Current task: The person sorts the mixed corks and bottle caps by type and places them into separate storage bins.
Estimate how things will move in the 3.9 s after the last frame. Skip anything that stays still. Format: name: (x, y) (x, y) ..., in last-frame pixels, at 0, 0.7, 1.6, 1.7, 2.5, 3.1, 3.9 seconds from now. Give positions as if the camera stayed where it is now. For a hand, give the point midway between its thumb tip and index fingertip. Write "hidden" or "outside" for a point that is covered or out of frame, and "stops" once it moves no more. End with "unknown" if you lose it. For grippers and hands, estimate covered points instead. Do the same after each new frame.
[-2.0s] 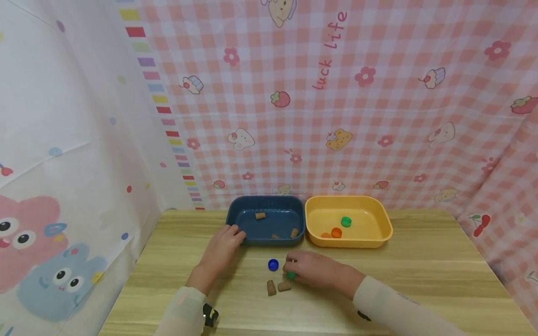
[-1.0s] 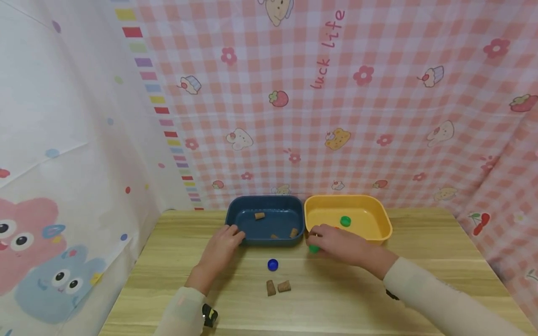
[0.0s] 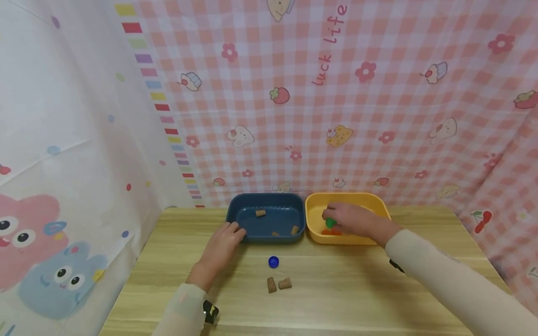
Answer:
right hand: (325, 223) (327, 217) (329, 215) (329, 214) (325, 216) (321, 215) (313, 234)

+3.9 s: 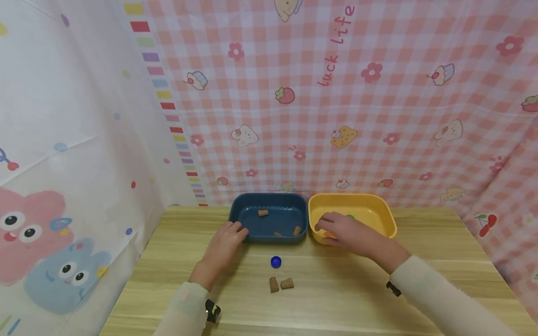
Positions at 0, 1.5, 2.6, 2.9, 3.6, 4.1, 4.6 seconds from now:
brown cork: (287, 283) (287, 283) (286, 285) (287, 285) (293, 281) (303, 269) (308, 253)
right hand: (316, 234) (287, 276) (284, 280) (285, 280) (289, 276) (298, 266) (306, 252)

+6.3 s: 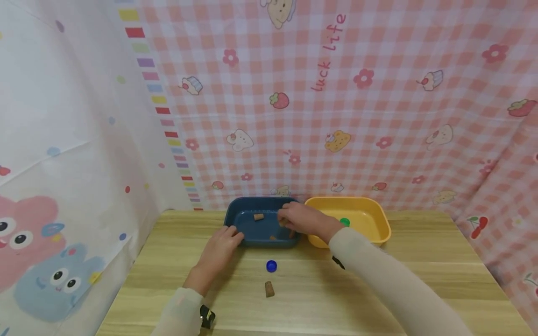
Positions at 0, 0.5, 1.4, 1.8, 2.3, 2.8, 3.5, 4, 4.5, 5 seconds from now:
right hand: (280, 222) (280, 222) (278, 224) (279, 225) (280, 226) (276, 239) (273, 265) (269, 282) (267, 288) (267, 292)

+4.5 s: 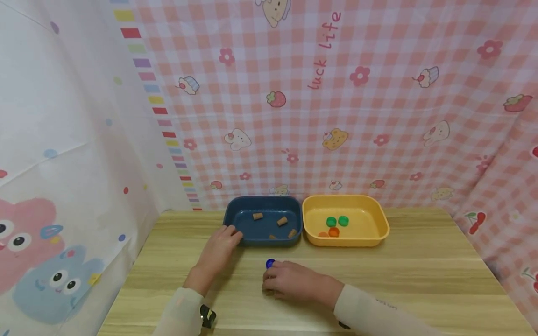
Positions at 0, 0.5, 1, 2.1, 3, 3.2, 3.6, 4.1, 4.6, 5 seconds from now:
brown cork: (269, 290) (268, 292) (269, 292) (272, 269) (277, 236) (277, 231) stops
right hand: (266, 287) (267, 291) (267, 291) (269, 267) (272, 236) (273, 232) (275, 227) stops

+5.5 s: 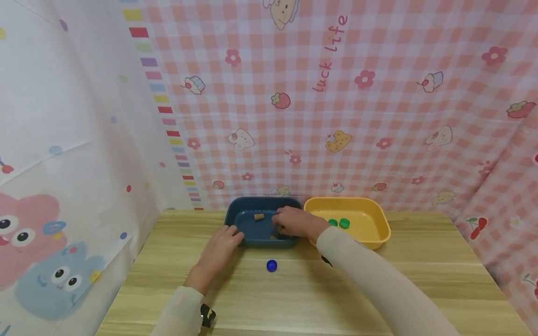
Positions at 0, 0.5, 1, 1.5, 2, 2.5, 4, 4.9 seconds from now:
blue bottle cap: (272, 265) (272, 265) (272, 265) (272, 265) (272, 267) (272, 268) (305, 272) (323, 254)
right hand: (275, 226) (274, 230) (271, 247) (265, 264) (267, 266) (267, 267) (298, 270) (315, 253)

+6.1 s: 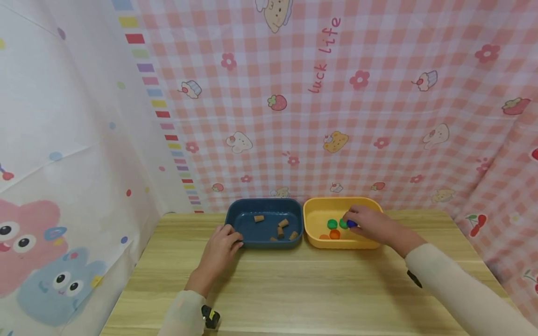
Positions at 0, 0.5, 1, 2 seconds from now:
blue bottle cap: (352, 223) (357, 223) (358, 223) (358, 239)

